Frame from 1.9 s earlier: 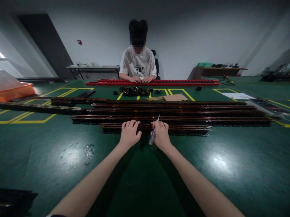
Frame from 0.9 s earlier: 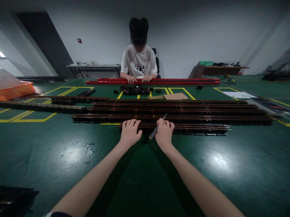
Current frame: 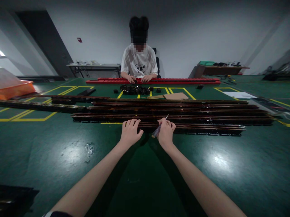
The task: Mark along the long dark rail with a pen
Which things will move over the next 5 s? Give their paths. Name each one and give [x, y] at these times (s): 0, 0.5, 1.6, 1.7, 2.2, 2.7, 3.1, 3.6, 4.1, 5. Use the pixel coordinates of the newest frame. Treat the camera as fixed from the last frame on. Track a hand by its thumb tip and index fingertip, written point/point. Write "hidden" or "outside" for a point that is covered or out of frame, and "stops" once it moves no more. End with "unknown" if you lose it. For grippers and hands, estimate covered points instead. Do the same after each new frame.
silver pen: [159, 128] [167, 122] [157, 112] [158, 111] [153, 114] [154, 114] [157, 113] [156, 114] [161, 113] [164, 113]
left hand: [140, 129]/[140, 121] [130, 120]/[133, 123] [135, 120]/[137, 125] [135, 121]/[137, 125] [135, 121]/[137, 124] [135, 121]/[137, 124] [135, 121]/[137, 125] [135, 121]/[135, 128] [135, 121]/[135, 128] [132, 120]/[133, 128]
right hand: [161, 130]/[158, 125] [163, 119]/[165, 116] [148, 113]/[150, 115] [148, 112]/[150, 115] [146, 114]/[147, 117] [147, 113]/[149, 117] [150, 113]/[151, 116] [149, 113]/[151, 117] [155, 113]/[156, 116] [157, 112]/[159, 116]

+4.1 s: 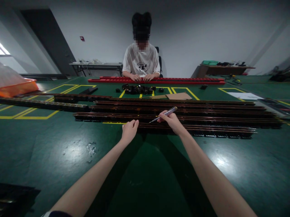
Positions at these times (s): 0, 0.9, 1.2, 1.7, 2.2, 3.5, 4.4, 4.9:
silver pen: [165, 114] [168, 114] [167, 114] [167, 115] [167, 114] [168, 114] [174, 114] [172, 114]
long dark rail with copper strips: [193, 130] [192, 130] [191, 130] [190, 131] [190, 130] [187, 130] stops
left hand: [137, 121]/[137, 129] [135, 120]/[136, 128] [134, 120]/[135, 128] [135, 120]/[136, 121] [147, 128]/[146, 123] [148, 128]/[140, 124] [148, 129]/[139, 123] [147, 129]/[142, 120]
right hand: [158, 114]/[159, 117] [160, 113]/[162, 116] [160, 113]/[161, 117] [160, 114]/[161, 117] [159, 114]/[161, 117] [162, 114]/[163, 117] [169, 113]/[169, 116] [167, 114]/[167, 117]

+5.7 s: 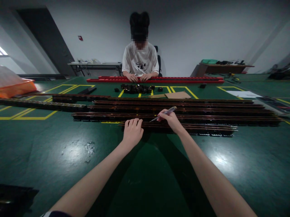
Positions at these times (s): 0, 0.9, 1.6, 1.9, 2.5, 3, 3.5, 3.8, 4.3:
silver pen: [165, 113] [170, 113] [173, 113] [172, 113] [168, 113] [168, 113] [171, 113] [172, 113] [174, 113]
long dark rail with copper strips: [179, 129] [175, 129] [175, 129] [176, 129] [172, 128] [169, 128] [167, 128] stops
right hand: [158, 114]/[159, 116] [165, 113]/[166, 116] [168, 113]/[168, 116] [167, 113]/[168, 115] [162, 113]/[163, 116] [162, 114]/[161, 116] [165, 112]/[165, 115] [167, 113]/[166, 116] [169, 111]/[169, 115]

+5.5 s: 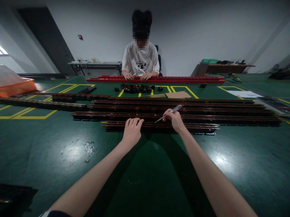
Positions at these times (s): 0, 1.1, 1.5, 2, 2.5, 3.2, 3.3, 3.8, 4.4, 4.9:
silver pen: [170, 113] [170, 113] [169, 113] [169, 113] [171, 113] [173, 112] [173, 112] stops
long dark rail with copper strips: [161, 128] [161, 128] [159, 128] [158, 128] [158, 128] [155, 127] stops
left hand: [136, 127]/[143, 121] [145, 127]/[143, 121] [144, 127]/[143, 121] [143, 127]/[143, 121] [143, 127]/[143, 121] [140, 126]/[141, 121] stops
right hand: [165, 113]/[165, 116] [165, 113]/[165, 116] [163, 113]/[163, 116] [163, 113]/[163, 116] [166, 112]/[166, 115] [169, 112]/[168, 115] [169, 112]/[168, 115] [172, 111]/[171, 115] stops

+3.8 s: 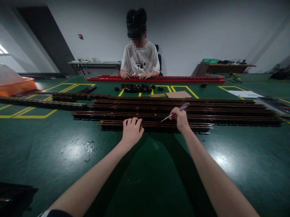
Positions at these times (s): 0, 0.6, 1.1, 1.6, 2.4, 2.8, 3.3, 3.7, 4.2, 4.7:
silver pen: [176, 112] [175, 112] [176, 111] [174, 112] [171, 112] [170, 112] [172, 112] [174, 112] [178, 112] [179, 112]
long dark rail with copper strips: [155, 127] [156, 127] [156, 127] [153, 127] [150, 127] [148, 127] stops
right hand: [172, 111]/[172, 114] [171, 111]/[170, 114] [172, 111]/[172, 115] [169, 112]/[168, 115] [166, 112]/[166, 115] [165, 112]/[165, 115] [167, 111]/[167, 114] [170, 111]/[169, 115] [174, 111]/[173, 114] [175, 111]/[174, 114]

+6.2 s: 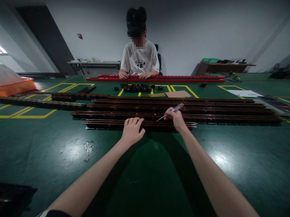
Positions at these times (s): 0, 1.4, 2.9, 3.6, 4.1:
silver pen: [172, 112] [182, 111] [182, 112] [175, 112] [177, 111]
long dark rail with copper strips: [140, 126] [139, 126] [138, 126] [132, 125] [132, 125]
right hand: [166, 112]/[167, 115] [178, 110]/[177, 114] [177, 111]/[177, 115] [171, 111]/[171, 115] [173, 111]/[172, 114]

